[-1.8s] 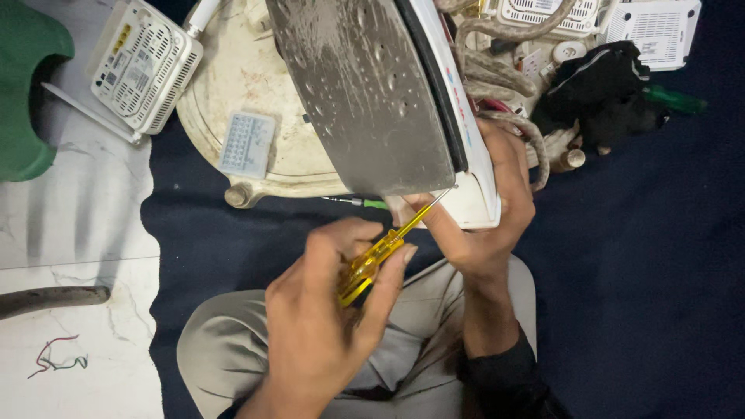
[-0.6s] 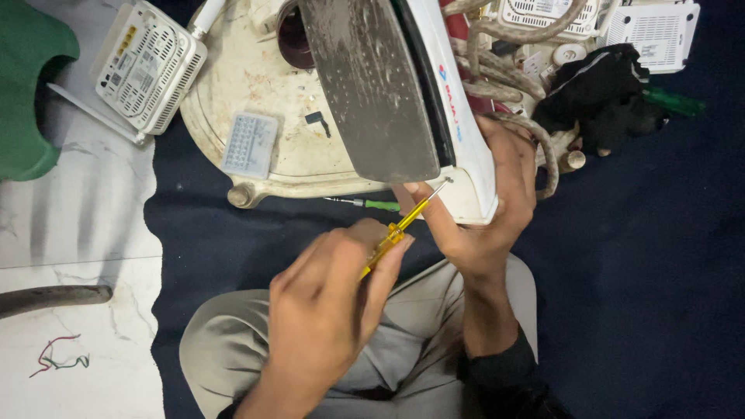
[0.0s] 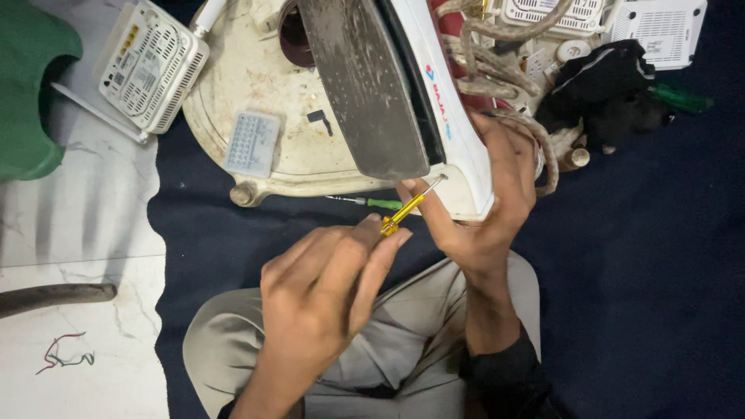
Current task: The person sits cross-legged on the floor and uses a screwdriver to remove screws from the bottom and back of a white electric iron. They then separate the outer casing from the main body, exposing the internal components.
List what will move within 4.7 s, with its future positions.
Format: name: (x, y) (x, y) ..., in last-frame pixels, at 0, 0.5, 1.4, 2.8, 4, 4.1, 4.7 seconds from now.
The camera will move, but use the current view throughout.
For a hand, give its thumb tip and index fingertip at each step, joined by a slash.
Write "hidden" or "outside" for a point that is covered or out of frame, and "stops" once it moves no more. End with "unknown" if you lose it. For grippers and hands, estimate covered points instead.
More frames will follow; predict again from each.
white electric iron: (393, 88) (393, 90) (385, 92) (406, 84) (352, 108) (344, 117) (335, 131)
yellow screwdriver: (392, 222) (371, 224) (374, 226) (365, 217) (344, 182) (338, 186) (335, 192)
left hand: (401, 237)/(377, 231) (387, 224)/(373, 226) (387, 237)/(360, 232) (368, 232)/(351, 218) (348, 185)/(333, 187) (342, 188)/(324, 193) (344, 193)/(328, 197)
right hand: (410, 179)/(477, 122) (409, 180)/(474, 124) (404, 184)/(463, 120) (437, 157)/(451, 111) (376, 153)/(390, 126) (370, 157)/(388, 125) (364, 161)/(381, 127)

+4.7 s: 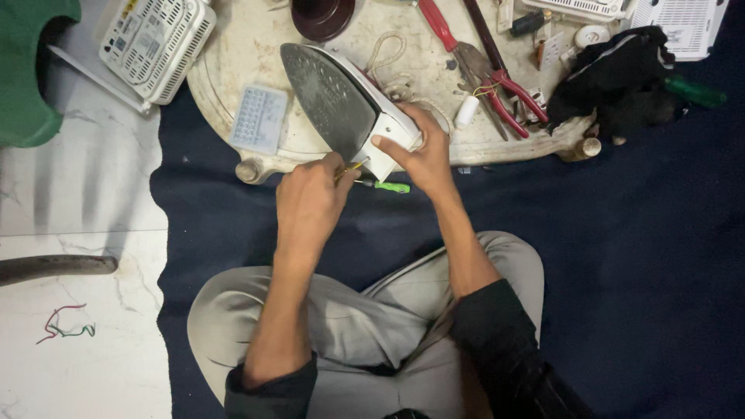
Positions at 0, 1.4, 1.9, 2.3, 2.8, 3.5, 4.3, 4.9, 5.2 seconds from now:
yellow screwdriver: (346, 171) (360, 166) (359, 169) (354, 173) (354, 174) (359, 167) (358, 165) (360, 166) (354, 174)
left hand: (355, 172)/(339, 175) (358, 168)/(359, 180) (365, 170)/(353, 174) (361, 175)/(347, 172) (359, 178)/(348, 171) (362, 169)/(348, 176) (362, 169)/(345, 174) (361, 170)/(346, 180) (352, 173)/(344, 181)

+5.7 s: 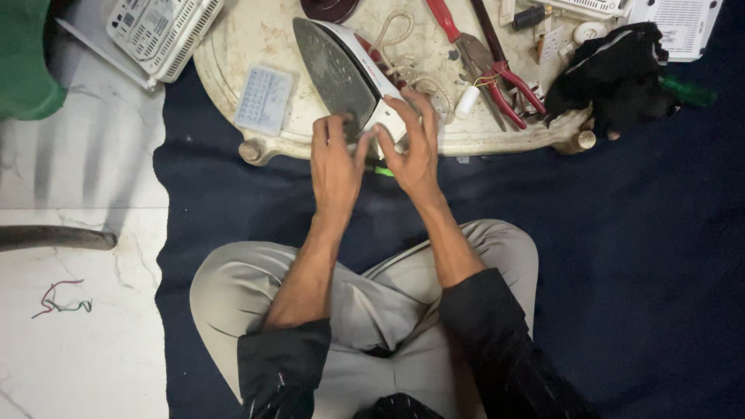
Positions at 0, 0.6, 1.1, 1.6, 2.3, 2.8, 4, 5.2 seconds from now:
left hand: (368, 133)/(347, 119) (362, 126)/(342, 125) (358, 133)/(350, 129) (375, 129)/(363, 113) (402, 143)/(375, 102) (398, 156)/(364, 104) (386, 151)/(361, 105) (392, 141)/(368, 110)
right hand: (378, 128)/(392, 98) (375, 130)/(388, 94) (373, 137)/(394, 95) (378, 131)/(403, 95) (386, 135)/(403, 96) (388, 145)/(400, 94) (378, 119)/(389, 94) (380, 110)/(379, 90)

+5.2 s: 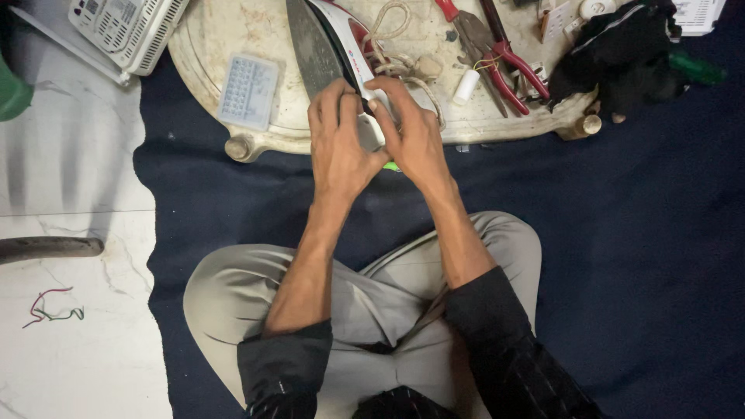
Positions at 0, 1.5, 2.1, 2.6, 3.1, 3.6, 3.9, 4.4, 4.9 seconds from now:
white electric iron: (343, 58) (352, 74) (353, 77) (356, 80) (377, 92) (381, 78) (383, 68) (390, 47) (382, 56)
left hand: (388, 136)/(361, 104) (379, 139)/(358, 93) (373, 148)/(351, 128) (366, 135)/(355, 118) (357, 120)/(344, 80) (359, 110)/(342, 71) (368, 107)/(343, 66) (346, 121)/(325, 108) (366, 168)/(364, 147)
right hand: (374, 104)/(373, 83) (411, 100)/(398, 98) (394, 147)/(403, 95) (392, 139)/(404, 87) (386, 135)/(416, 81) (385, 127)/(425, 70) (387, 126)/(425, 69) (394, 111)/(442, 53) (388, 113)/(436, 55)

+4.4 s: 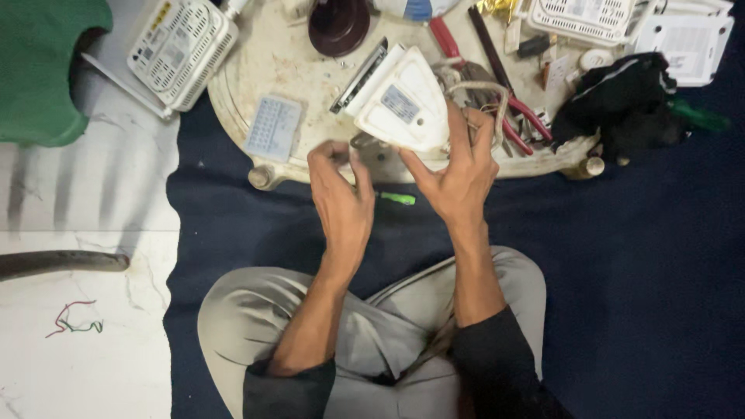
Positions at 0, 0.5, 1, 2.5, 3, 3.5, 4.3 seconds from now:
white electric iron: (398, 95) (391, 103) (393, 95) (364, 106) (362, 107) stops
yellow screwdriver: (337, 233) (337, 233) hidden (368, 161) (373, 159) (364, 164) (369, 165)
left hand: (358, 157)/(339, 144) (376, 200)/(375, 180) (366, 195)/(358, 180) (372, 178)/(358, 156) (377, 179)/(369, 176) (369, 176)/(358, 186) (375, 175)/(364, 186)
right hand: (401, 149)/(444, 102) (395, 151)/(439, 103) (397, 146)/(443, 102) (375, 161)/(405, 109) (381, 168)/(404, 108) (373, 172)/(392, 110) (378, 167)/(394, 110)

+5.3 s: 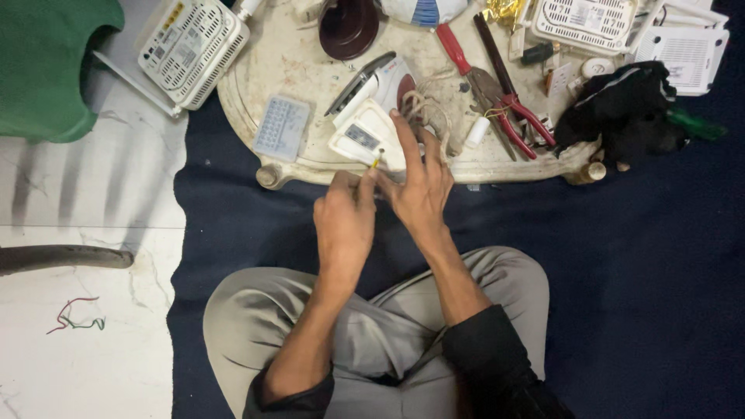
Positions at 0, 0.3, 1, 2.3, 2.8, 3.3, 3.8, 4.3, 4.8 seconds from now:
yellow screwdriver: (375, 166) (376, 163) (368, 184) (371, 174) (369, 182) (372, 174) (376, 172) (377, 176) (375, 167)
left hand: (369, 170)/(362, 185) (375, 190)/(371, 180) (378, 182)/(361, 184) (373, 182)/(363, 188) (376, 188)/(360, 184) (370, 176)/(374, 188) (379, 183)/(370, 187) (382, 185)/(368, 177) (369, 170)/(373, 178)

